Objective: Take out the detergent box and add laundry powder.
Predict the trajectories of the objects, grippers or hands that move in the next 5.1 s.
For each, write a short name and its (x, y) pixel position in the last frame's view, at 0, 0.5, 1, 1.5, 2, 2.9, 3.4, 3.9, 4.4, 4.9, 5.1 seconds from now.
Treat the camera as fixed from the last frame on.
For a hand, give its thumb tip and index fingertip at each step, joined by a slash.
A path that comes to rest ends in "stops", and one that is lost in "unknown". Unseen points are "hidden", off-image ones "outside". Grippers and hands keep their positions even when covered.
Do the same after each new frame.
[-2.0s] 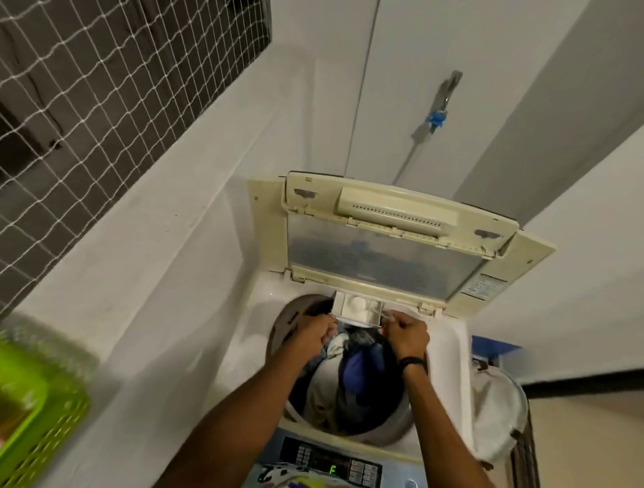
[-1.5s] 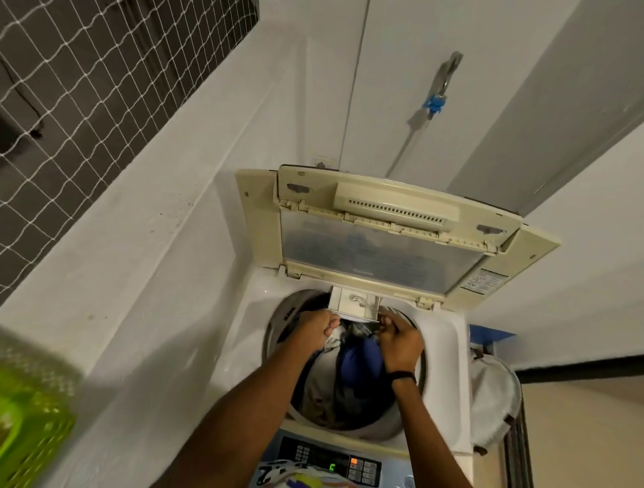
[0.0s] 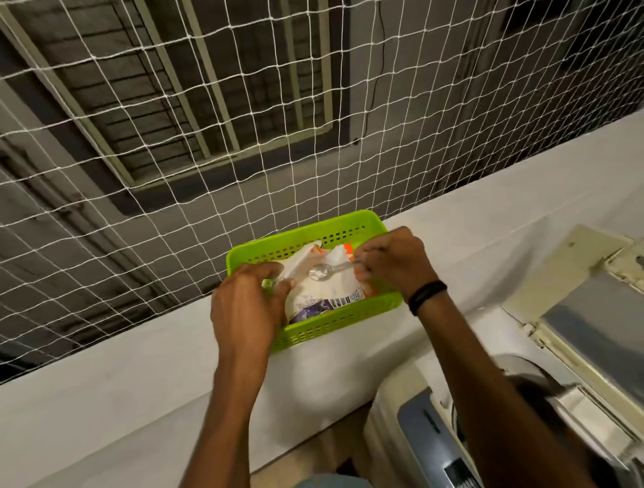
metal spoon: (337, 268) (329, 272) (333, 287) (335, 272) (343, 268) (578, 366) outside (627, 439) (630, 439) (627, 439) (582, 368)
left hand: (288, 276)/(279, 264) (277, 269)/(272, 266) (283, 266)/(276, 264) (284, 268)/(277, 264) (288, 268)/(279, 264) (557, 313)/(557, 310) (587, 396)/(591, 402) (562, 406)/(562, 414) (560, 404)/(556, 412) (553, 398)/(556, 402) (522, 391)/(522, 393)
right hand: (359, 253)/(355, 261) (356, 259)/(345, 267) (355, 266)/(352, 272) (377, 258)/(366, 264) (391, 260)/(381, 261) (638, 414)/(621, 396) outside outside outside outside outside/(636, 404)

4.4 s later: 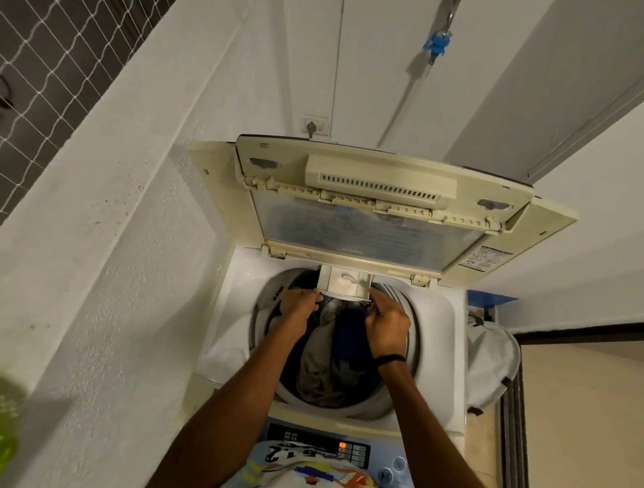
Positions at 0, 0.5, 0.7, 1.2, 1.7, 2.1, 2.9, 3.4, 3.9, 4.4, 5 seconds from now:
metal spoon: (359, 285) (349, 302) (269, 311) outside outside outside outside hidden hidden hidden hidden
left hand: (317, 294)/(320, 299) (300, 308)/(303, 311) (269, 337)/(267, 343) outside outside outside (297, 332)/(295, 338) (331, 286)/(335, 294) (332, 280)/(331, 285) (334, 271)/(331, 274) (335, 272)/(332, 275)
right hand: (375, 310)/(368, 288) (377, 323)/(371, 314) (317, 339)/(304, 326) outside outside outside (356, 314)/(351, 316) (355, 294)/(363, 293) (355, 292)/(368, 286) (353, 282)/(361, 284) (356, 280)/(362, 282)

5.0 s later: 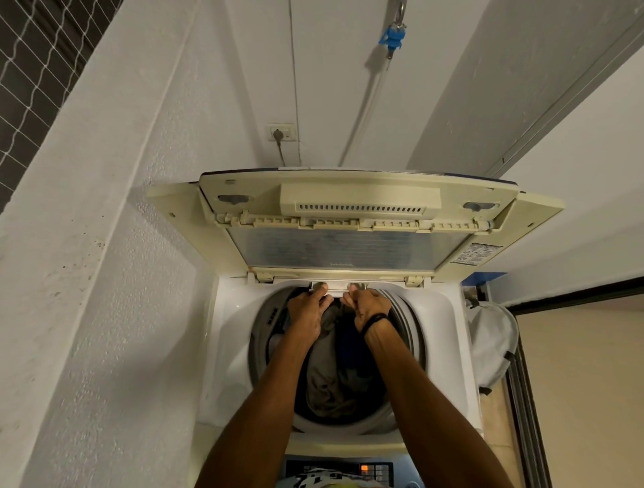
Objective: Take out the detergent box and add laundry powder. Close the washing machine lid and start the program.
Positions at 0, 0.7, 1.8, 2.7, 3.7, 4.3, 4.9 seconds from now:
folding washing machine lid: (350, 225) (350, 225) (350, 225) (350, 225) (350, 225) (348, 244) (345, 364)
left hand: (327, 286)/(325, 289) (328, 285)/(327, 287) (325, 293)/(326, 291) (325, 290)/(327, 288) (309, 268)/(305, 251) (329, 228)/(302, 216) (324, 482)/(298, 465)
right hand: (349, 291)/(356, 292) (349, 293)/(355, 289) (349, 293)/(354, 287) (350, 297)/(352, 290) (371, 265)/(373, 281) (379, 229)/(404, 215) (358, 475)/(387, 471)

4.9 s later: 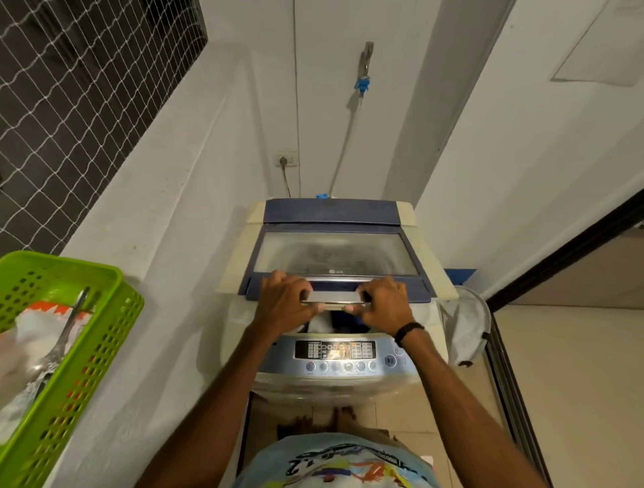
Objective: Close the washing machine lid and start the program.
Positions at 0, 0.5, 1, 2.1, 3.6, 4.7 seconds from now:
folding washing machine lid: (336, 252) (334, 266) stops
left hand: (324, 308)/(306, 303) (320, 333)/(309, 329) (317, 359)/(310, 332) (314, 391)/(304, 366) (321, 385)/(315, 363) (324, 372)/(318, 355)
right hand: (346, 308)/(365, 305) (358, 340)/(353, 326) (380, 369)/(375, 349) (376, 406)/(379, 361) (386, 400)/(396, 358) (394, 370)/(391, 367)

